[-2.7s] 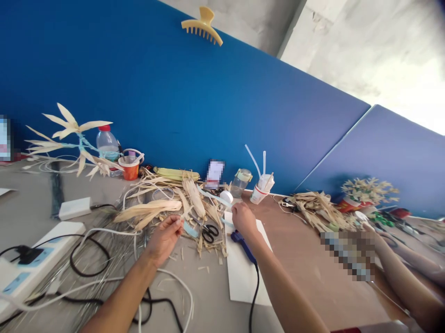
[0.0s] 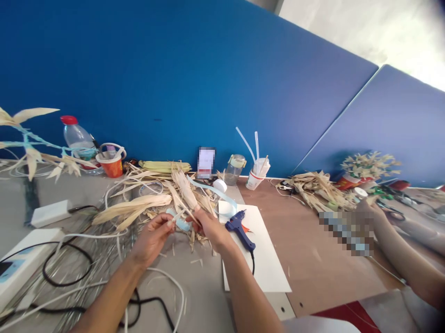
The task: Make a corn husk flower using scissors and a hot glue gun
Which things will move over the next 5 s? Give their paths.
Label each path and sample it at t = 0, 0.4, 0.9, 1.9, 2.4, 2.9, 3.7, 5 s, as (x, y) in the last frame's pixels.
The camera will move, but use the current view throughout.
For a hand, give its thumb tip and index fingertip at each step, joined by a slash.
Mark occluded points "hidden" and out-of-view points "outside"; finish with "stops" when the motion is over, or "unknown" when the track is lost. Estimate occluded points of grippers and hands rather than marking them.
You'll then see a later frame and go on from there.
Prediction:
thin stem with light blue tape: (180, 222) (180, 224) (183, 224) (180, 222) (181, 223) (183, 224) (178, 222) (171, 219)
left hand: (174, 222)/(173, 223) (180, 223)/(178, 224) (181, 226)/(179, 227) (175, 220)/(174, 219) (180, 223)/(178, 223) (181, 226)/(178, 228) (171, 218)/(169, 216) (163, 214)/(160, 213)
right hand: (198, 204)/(188, 224) (184, 215)/(183, 234) (186, 217)/(190, 240) (184, 215)/(188, 234) (185, 213)/(184, 231) (190, 210)/(192, 233) (209, 209)/(201, 203) (188, 221)/(185, 218)

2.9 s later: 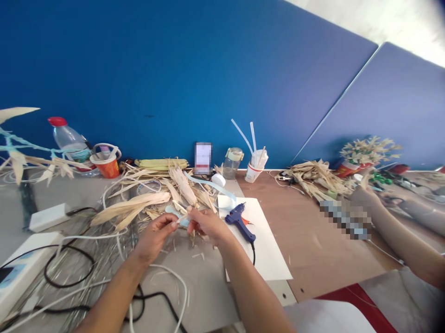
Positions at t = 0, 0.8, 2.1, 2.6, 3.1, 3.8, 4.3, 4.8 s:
thin stem with light blue tape: (181, 220) (176, 218) (169, 216) (170, 217) (168, 218) (165, 217) (167, 217) (175, 219)
left hand: (179, 222)/(177, 224) (169, 215)/(166, 213) (160, 211)/(157, 211) (162, 212)/(159, 212) (158, 212)/(155, 211) (157, 211)/(154, 212) (160, 214)/(156, 213) (171, 217)/(172, 212)
right hand: (188, 206)/(191, 228) (207, 203)/(199, 198) (187, 217)/(184, 214) (187, 215)/(184, 210) (188, 202)/(183, 203) (181, 202)/(179, 205) (194, 199)/(198, 200) (199, 208)/(202, 207)

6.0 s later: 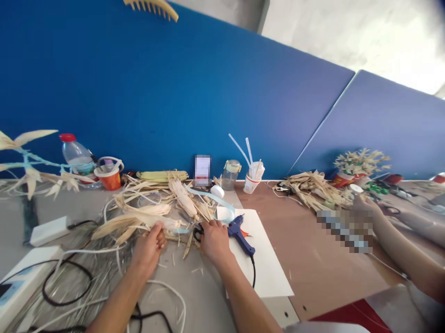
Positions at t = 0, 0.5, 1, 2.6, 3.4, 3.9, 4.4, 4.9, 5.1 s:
black scissors: (197, 232) (197, 228) (200, 220) (176, 243) (197, 227) (189, 230) (199, 227) stops
thin stem with light blue tape: (181, 231) (179, 233) (179, 230) (173, 226) hidden hidden (176, 223) stops
pale dried corn husk: (149, 220) (145, 219) (146, 219) (148, 219) (167, 219) (179, 212) (191, 221) stops
left hand: (165, 221)/(158, 234) (161, 222)/(151, 232) (161, 220)/(151, 232) (160, 220)/(156, 233) (177, 226)/(166, 239) (186, 232)/(182, 235) (184, 233)/(179, 246) (182, 232)/(184, 229) (182, 233)/(184, 228)
right hand: (204, 236)/(203, 230) (200, 231)/(197, 224) (200, 224)/(194, 213) (175, 248)/(171, 250) (186, 230)/(191, 219) (186, 236)/(185, 226) (191, 225)/(194, 219) (197, 223)/(199, 214) (197, 224)/(198, 215)

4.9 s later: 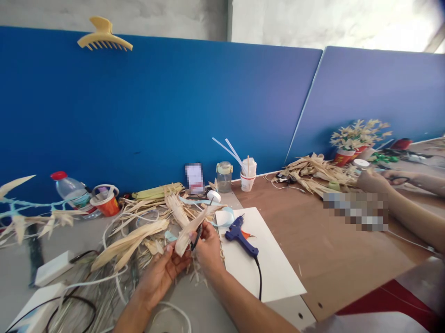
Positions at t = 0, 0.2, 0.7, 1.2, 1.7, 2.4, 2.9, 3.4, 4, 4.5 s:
black scissors: (197, 236) (196, 236) (198, 232) (206, 224) (215, 220) (205, 228) (201, 231) (199, 233) (219, 217) (190, 256)
thin stem with light blue tape: (170, 237) (170, 237) (169, 237) (174, 241) (171, 239) (171, 240) (169, 236) (168, 236) (180, 247) (177, 243)
pale dried corn husk: (188, 233) (187, 233) (190, 231) (198, 235) (198, 235) (193, 240) (186, 238) (186, 236) (175, 233) (168, 231)
left hand: (177, 245)/(179, 242) (178, 246)/(180, 241) (179, 246)/(180, 241) (146, 239)/(145, 237) (180, 247)/(184, 246) (189, 254)/(195, 245) (178, 250)/(180, 240) (178, 248)/(177, 239) (166, 247)/(165, 234) (160, 247)/(157, 232)
right hand: (192, 233)/(193, 224) (192, 234)/(193, 224) (195, 232)/(195, 224) (201, 225)/(202, 217) (209, 216)/(212, 214) (201, 224)/(203, 219) (197, 230)/(199, 225) (197, 232)/(197, 227) (210, 219)/(215, 210) (190, 264)/(191, 266)

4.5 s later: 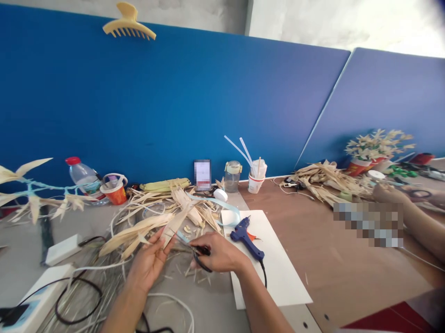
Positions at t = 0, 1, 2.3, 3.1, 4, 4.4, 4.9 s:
black scissors: (197, 252) (199, 244) (209, 232) (209, 225) (189, 248) (184, 255) (184, 254)
pale dried corn husk: (175, 225) (181, 230) (176, 237) (192, 228) (167, 230) stops
left hand: (166, 239)/(165, 225) (172, 242)/(171, 225) (174, 242)/(174, 228) (181, 239)/(185, 237) (171, 232)/(168, 231) stops
right hand: (197, 259)/(198, 262) (197, 253)/(199, 254) (203, 236)/(199, 228) (204, 225)/(205, 216) (184, 252)/(184, 246) (180, 263)/(183, 264) (179, 263)/(185, 264)

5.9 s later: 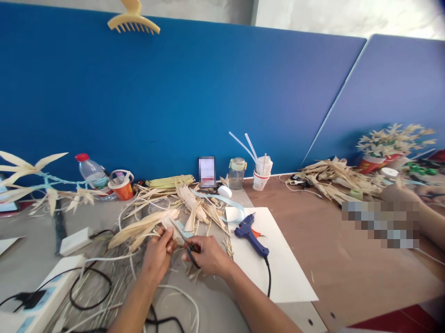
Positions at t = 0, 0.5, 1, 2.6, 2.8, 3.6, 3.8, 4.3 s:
black scissors: (188, 246) (188, 245) (189, 244) (214, 223) (210, 225) (210, 225) (204, 230) (208, 229)
pale dried corn husk: (171, 226) (171, 225) (177, 229) (181, 228) (182, 228) (194, 225) (191, 228) (191, 229)
left hand: (177, 227)/(173, 229) (177, 227)/(173, 230) (182, 229)/(178, 233) (177, 229)/(179, 221) (177, 233)/(178, 227) (175, 229)/(174, 228) (179, 228)/(178, 229) (184, 232)/(186, 233)
right hand: (185, 258)/(188, 258) (185, 259)/(186, 256) (187, 255)/(187, 254) (207, 221)/(209, 214) (204, 224)/(206, 215) (203, 224)/(204, 215) (198, 230)/(199, 217) (201, 228)/(202, 217)

